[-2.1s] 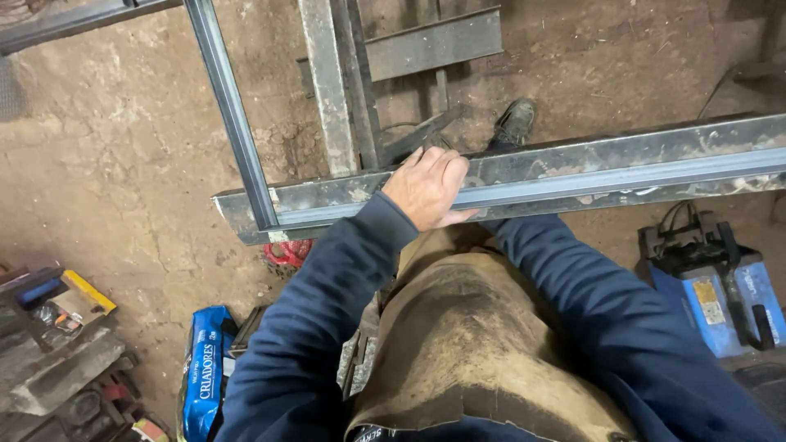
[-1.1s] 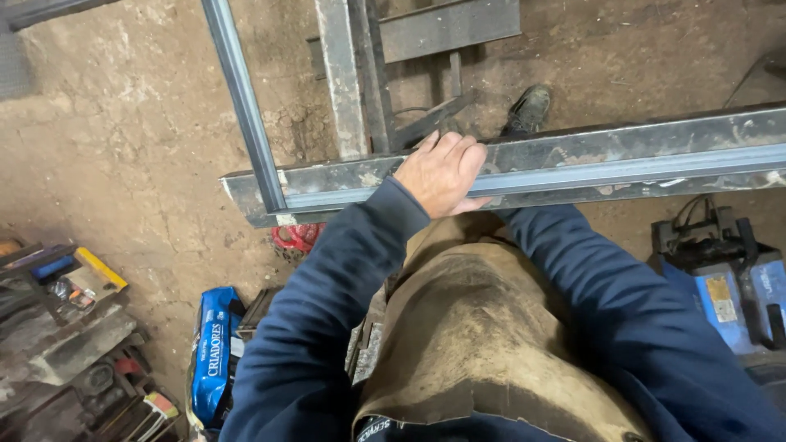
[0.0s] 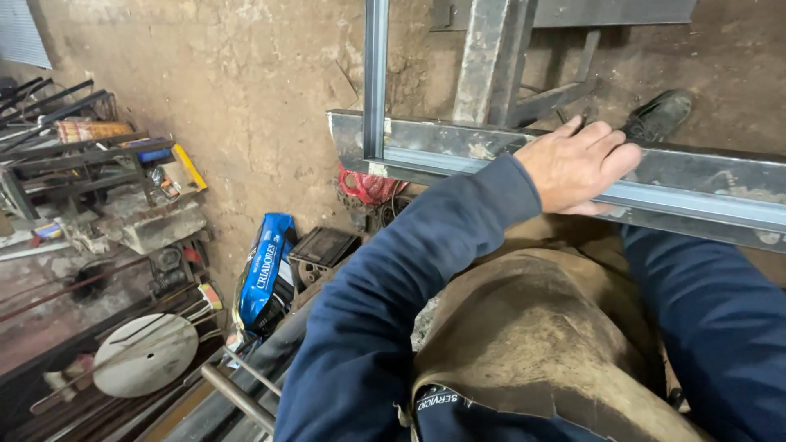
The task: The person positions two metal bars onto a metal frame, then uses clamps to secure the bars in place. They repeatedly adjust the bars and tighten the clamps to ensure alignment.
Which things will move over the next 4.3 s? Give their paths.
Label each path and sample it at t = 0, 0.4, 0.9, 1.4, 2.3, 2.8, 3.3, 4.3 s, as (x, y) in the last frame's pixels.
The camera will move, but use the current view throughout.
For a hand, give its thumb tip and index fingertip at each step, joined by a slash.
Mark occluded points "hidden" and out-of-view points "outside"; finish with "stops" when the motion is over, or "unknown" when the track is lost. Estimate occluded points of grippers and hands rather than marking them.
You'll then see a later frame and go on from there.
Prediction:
left hand: (609, 206)/(632, 154) (610, 209)/(634, 155) (615, 216)/(610, 113) (617, 215)/(607, 120) (616, 215)/(601, 123) (615, 214)/(600, 116) (609, 215)/(595, 126) (507, 188)/(495, 180)
right hand: (556, 229)/(566, 197) (559, 236)/(569, 202) (564, 235)/(572, 201) (572, 242)/(581, 207) (588, 248)/(596, 212) (587, 255)/(594, 220) (576, 249)/(581, 216) (696, 257)/(731, 265)

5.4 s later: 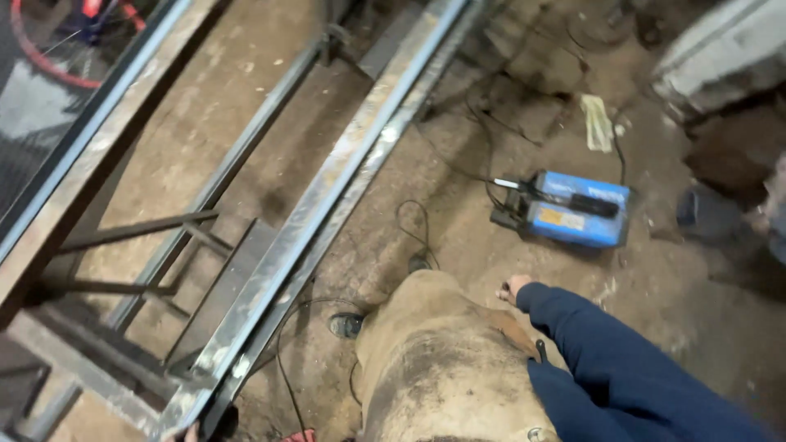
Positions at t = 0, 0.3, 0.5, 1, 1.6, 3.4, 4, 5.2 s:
right hand: (496, 296)/(504, 294) (513, 303)/(520, 303) (509, 334)/(516, 335) (522, 358)/(531, 366) (536, 328)/(534, 322) (524, 440)/(520, 440) outside outside

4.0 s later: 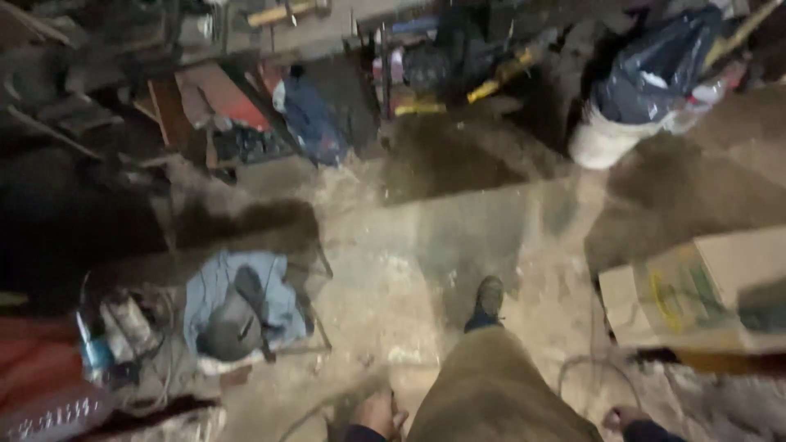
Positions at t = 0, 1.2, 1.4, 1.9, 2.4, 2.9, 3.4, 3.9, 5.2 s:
metal try square: hidden outside outside outside outside outside outside (430, 58) outside
silver C-clamp: hidden hidden outside outside outside outside outside (464, 158) outside
silver C-clamp: hidden hidden hidden hidden (389, 1) (378, 3) (377, 8) (467, 180) outside
left hand: (404, 414)/(389, 395) (389, 24)/(376, 28) outside outside outside outside/(373, 1) outside (446, 173)/(438, 188) outside
right hand: (599, 422)/(604, 414) (568, 17)/(567, 2) outside outside outside outside outside (469, 53)/(450, 48) outside

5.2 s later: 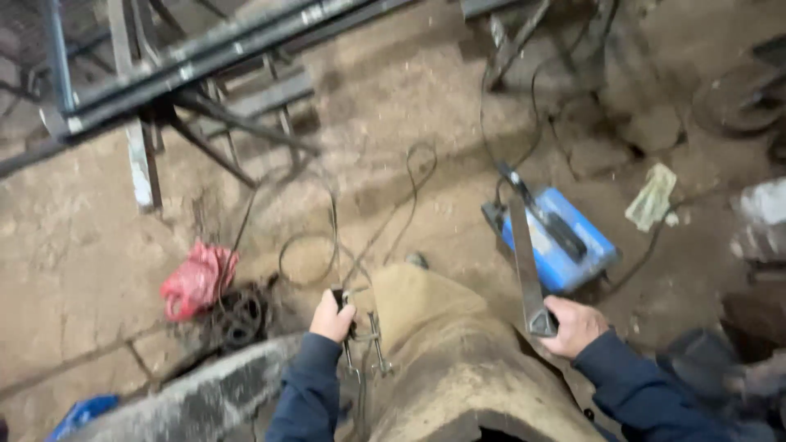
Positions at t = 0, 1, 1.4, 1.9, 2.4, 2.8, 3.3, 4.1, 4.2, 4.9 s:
metal try square: (528, 270) (582, 127) (621, 120) (641, 15) outside outside outside outside outside outside
silver C-clamp: (365, 329) (398, 92) (454, 5) outside outside outside outside outside outside outside
silver C-clamp: (349, 338) (383, 78) outside outside outside outside outside outside stops
left hand: (351, 304)/(342, 298) (396, 64)/(384, 61) outside outside outside outside outside outside outside outside
right hand: (532, 328)/(545, 311) (558, 168)/(572, 156) (576, 146)/(596, 144) (577, 49)/(601, 47) (645, 1)/outside outside outside outside outside outside

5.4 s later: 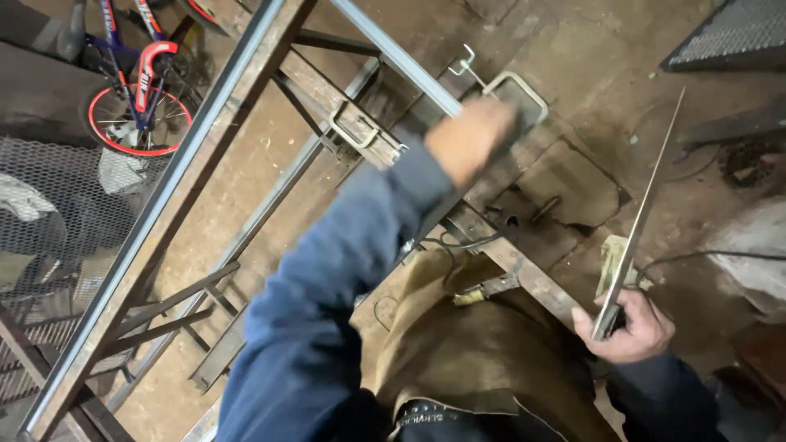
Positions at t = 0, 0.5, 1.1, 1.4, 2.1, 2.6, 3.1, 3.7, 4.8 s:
metal try square: (630, 246) (298, 153) (113, 147) (98, 154) (123, 182) (354, 141) (413, 112) (425, 93) (426, 90)
left hand: (501, 150)/(516, 131) (318, 253)/(296, 242) (185, 192)/(162, 191) (175, 185)/(158, 191) (181, 209)/(152, 212) (389, 205)/(364, 190) (444, 182)/(420, 165) (457, 167)/(434, 150) (458, 165)/(434, 147)
right hand: (577, 311)/(607, 296) (375, 220)/(373, 172) (375, 38)/(399, 26) (373, 37)/(396, 27) (394, 33)/(399, 5) (487, 147)/(492, 124) (489, 132)/(492, 124) (495, 131)/(495, 125) (495, 128)/(496, 124)

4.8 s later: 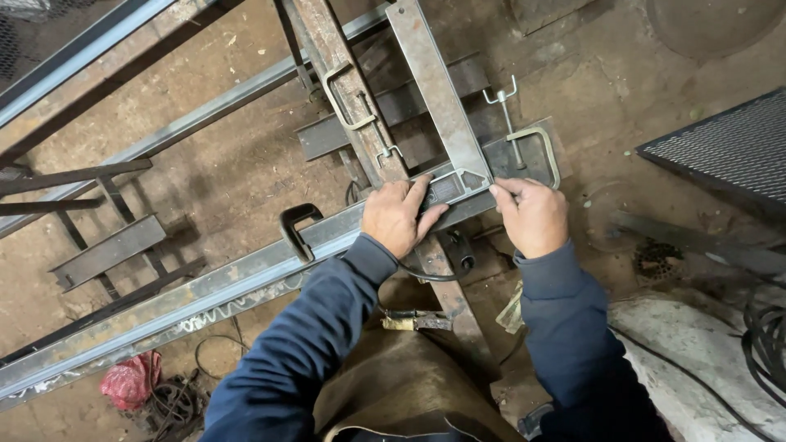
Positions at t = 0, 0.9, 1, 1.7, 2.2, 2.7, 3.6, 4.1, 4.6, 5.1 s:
metal try square: (445, 110) (457, 119) (458, 118) (455, 116) (453, 116) (385, 108) outside outside outside outside
silver C-clamp: (527, 145) (527, 145) (527, 145) (527, 145) (527, 145) (527, 145) (527, 145) (532, 144) (537, 181) (368, 147)
left hand: (443, 207)/(426, 176) (447, 209)/(427, 175) (447, 209)/(427, 174) (447, 208)/(430, 170) (446, 208)/(431, 170) (392, 194)/(364, 156) (319, 54)/(293, 17) (328, 49)/(300, 3) (390, 181)/(381, 124) (327, 177)/(330, 149)
right hand: (496, 185)/(498, 179) (494, 193)/(500, 177) (493, 192)/(499, 177) (494, 188)/(498, 179) (493, 189)/(496, 178) (503, 217)/(512, 197) (493, 275)/(506, 265) (543, 157)/(564, 149) (524, 198)/(533, 196) (422, 252)/(427, 237)

